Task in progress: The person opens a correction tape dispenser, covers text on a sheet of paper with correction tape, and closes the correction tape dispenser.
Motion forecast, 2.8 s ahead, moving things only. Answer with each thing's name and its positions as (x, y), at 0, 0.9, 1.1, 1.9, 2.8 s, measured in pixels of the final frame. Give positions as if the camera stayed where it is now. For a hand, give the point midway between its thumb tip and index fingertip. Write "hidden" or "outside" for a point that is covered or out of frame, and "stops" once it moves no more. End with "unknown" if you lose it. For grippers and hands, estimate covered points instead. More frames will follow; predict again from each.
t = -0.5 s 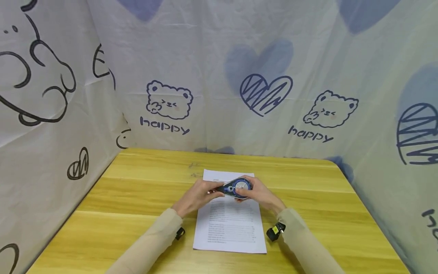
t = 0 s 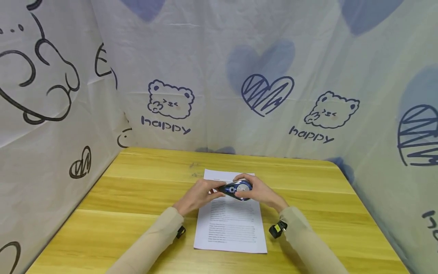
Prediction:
blue correction tape dispenser: (237, 190) (238, 191) (240, 191) (261, 189) (274, 192)
left hand: (225, 187) (229, 187) (229, 186) (220, 180) (204, 177)
right hand: (232, 185) (233, 189) (235, 189) (255, 187) (270, 193)

